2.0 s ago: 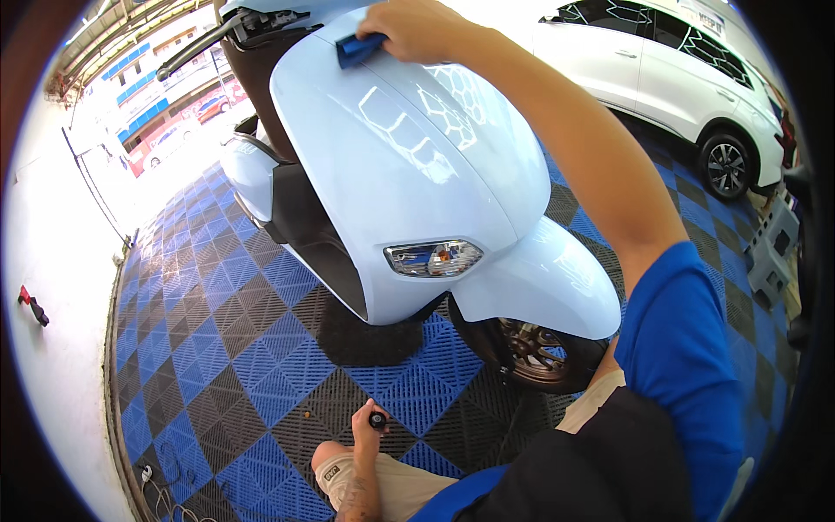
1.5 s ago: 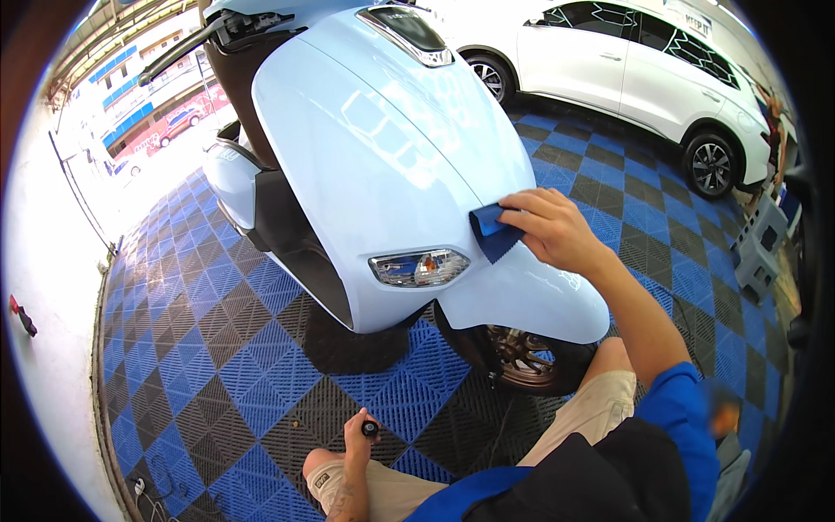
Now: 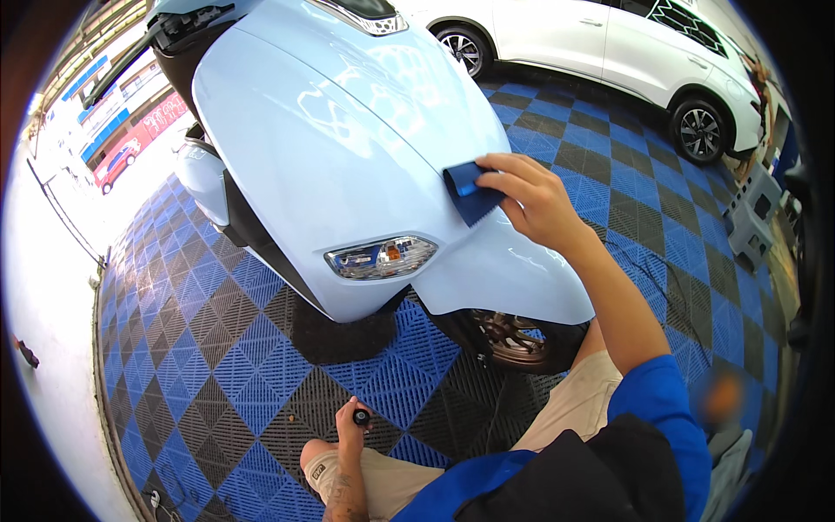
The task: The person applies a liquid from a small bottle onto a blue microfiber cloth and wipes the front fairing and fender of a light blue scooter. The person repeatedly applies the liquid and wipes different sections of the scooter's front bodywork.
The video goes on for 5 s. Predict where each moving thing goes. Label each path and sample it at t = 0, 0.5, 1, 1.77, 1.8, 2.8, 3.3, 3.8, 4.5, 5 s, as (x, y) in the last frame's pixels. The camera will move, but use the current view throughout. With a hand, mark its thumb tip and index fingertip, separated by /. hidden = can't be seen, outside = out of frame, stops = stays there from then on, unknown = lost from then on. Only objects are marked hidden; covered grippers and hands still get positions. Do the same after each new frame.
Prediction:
blue cloth-wrapped applicator pad: (472, 191) (312, 45) (472, 206) (424, 102) (439, 124) (493, 142) (526, 315) (447, 397) (430, 259) (233, 27)
small black bottle: (361, 418) (354, 421) (354, 424) (353, 429) (355, 429) (359, 421) (378, 413) (403, 374) (374, 385) (375, 408)
left hand: (349, 397)/(362, 410) (340, 400)/(354, 410) (340, 402)/(353, 414) (339, 409)/(353, 418) (339, 409)/(353, 418) (346, 401)/(360, 411) (366, 391)/(377, 401) (415, 353)/(397, 353) (364, 362)/(375, 375) (364, 387)/(376, 399)
right hand: (499, 192)/(480, 177) (350, 44)/(334, 39) (494, 202)/(484, 193) (462, 106)/(439, 92) (474, 124)/(453, 111) (513, 149)/(499, 130) (534, 319)/(515, 297) (451, 370)/(432, 373) (444, 259)/(423, 246) (250, 31)/(244, 21)

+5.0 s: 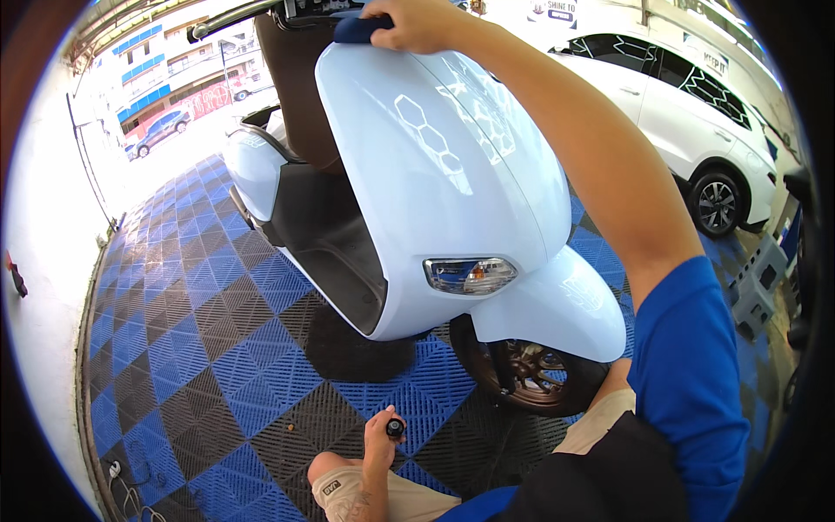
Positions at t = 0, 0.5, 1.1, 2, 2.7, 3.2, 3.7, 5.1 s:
blue cloth-wrapped applicator pad: (359, 29) (390, 64) (487, 198) (461, 247) hidden hidden (404, 265) (367, 59)
small black bottle: (394, 428) (390, 421) (389, 421) (391, 418) hidden hidden hidden (372, 417)
right hand: (377, 39)/(368, 27) (423, 63)/(400, 55) (522, 195)/(498, 186) (495, 237)/(470, 230) (358, 61)/(348, 56) (365, 74)/(356, 74) (435, 254)/(423, 249) (416, 49)/(393, 41)

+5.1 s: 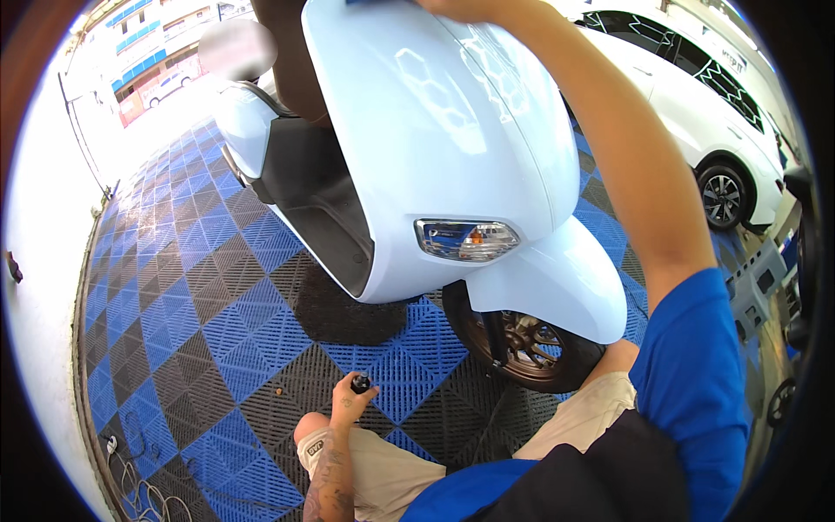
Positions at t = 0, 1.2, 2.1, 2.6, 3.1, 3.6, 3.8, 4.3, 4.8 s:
blue cloth-wrapped applicator pad: (364, 3) (521, 205) (504, 211) (510, 218) (386, 212) (339, 125) (342, 157) (305, 38) (370, 197)
right hand: outside (550, 223)/(534, 199) (522, 242)/(513, 216) (531, 239)/(511, 216) (440, 224)/(402, 205) (375, 140)/(354, 130) (384, 169)/(377, 159) (329, 26)/(331, 25) (409, 199)/(386, 187)

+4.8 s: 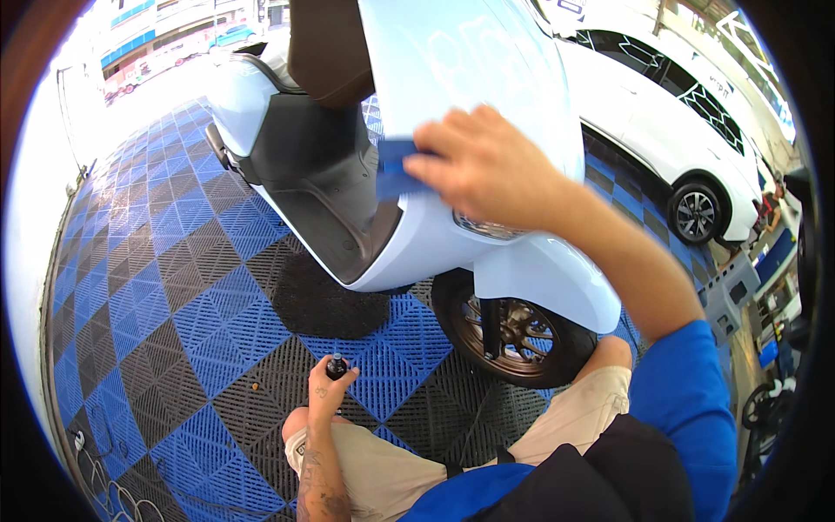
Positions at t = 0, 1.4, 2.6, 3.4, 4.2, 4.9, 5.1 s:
blue cloth-wrapped applicator pad: (399, 167) (534, 237) outside (566, 171) (506, 29) outside outside
right hand: (439, 173)/(418, 158) (523, 243)/(535, 238) outside (585, 179)/(573, 159) (537, 42)/(518, 26) outside outside

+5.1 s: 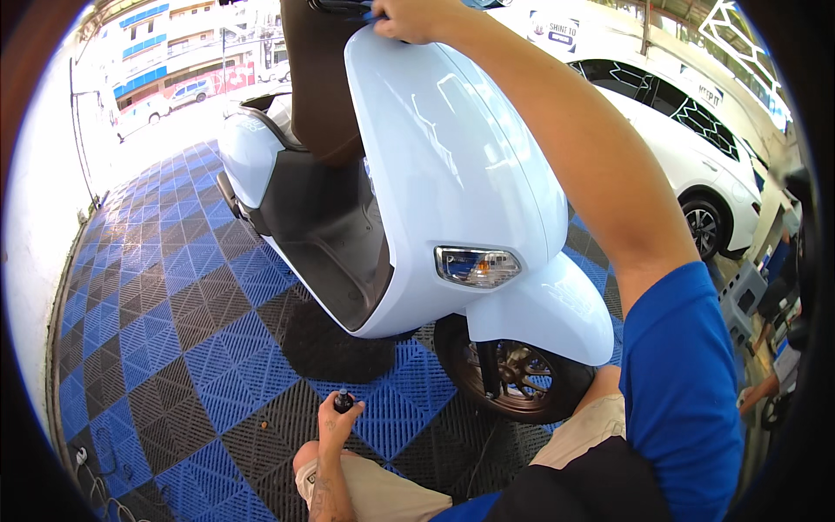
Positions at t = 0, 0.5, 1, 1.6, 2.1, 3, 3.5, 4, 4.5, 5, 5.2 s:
blue cloth-wrapped applicator pad: (372, 16) (370, 222) (363, 63) (485, 242) (400, 35) (451, 405) (464, 408) (478, 343) (462, 312) (401, 338) (390, 340)
small black bottle: (343, 402) (337, 405) (337, 404) (336, 401) (328, 405) (398, 390) (422, 371) (353, 390) (337, 395) (335, 403) (332, 405)
left hand: (362, 405)/(352, 404) (357, 406)/(348, 405) (356, 405)/(347, 404) (351, 395)/(345, 394) (334, 393)/(334, 391) (390, 366)/(392, 373) (451, 371)/(438, 362) (343, 370)/(350, 379) (323, 374)/(334, 383) (318, 384)/(332, 391) (315, 386)/(329, 393)
right hand: (387, 24)/(387, 22) (404, 231)/(408, 223) (396, 53)/(387, 52) (515, 231)/(496, 226) (435, 43)/(423, 35) (468, 389)/(453, 394) (474, 390)/(453, 395) (498, 334)/(484, 337) (477, 302)/(470, 302) (401, 332)/(411, 333) (389, 333)/(397, 332)

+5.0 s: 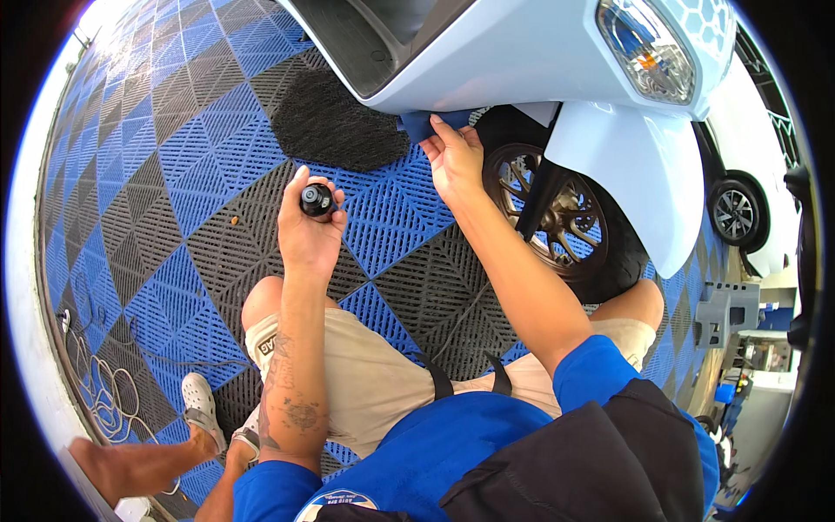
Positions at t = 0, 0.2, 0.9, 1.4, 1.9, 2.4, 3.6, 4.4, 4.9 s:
blue cloth-wrapped applicator pad: (431, 124) (413, 124) (396, 120) (413, 113) (577, 76) (454, 97) (412, 91) (509, 47) outside
small black bottle: (316, 201) (311, 204) (308, 203) (306, 202) (307, 189) (315, 194) (317, 191) (310, 183) (312, 180)
right hand: (434, 116)/(447, 121) (415, 114)/(426, 117) (395, 115)/(407, 113) (425, 110)/(429, 108) (613, 96)/(598, 85) (472, 94)/(470, 96) (428, 87)/(429, 97) (565, 64)/(535, 64) (617, 16)/outside

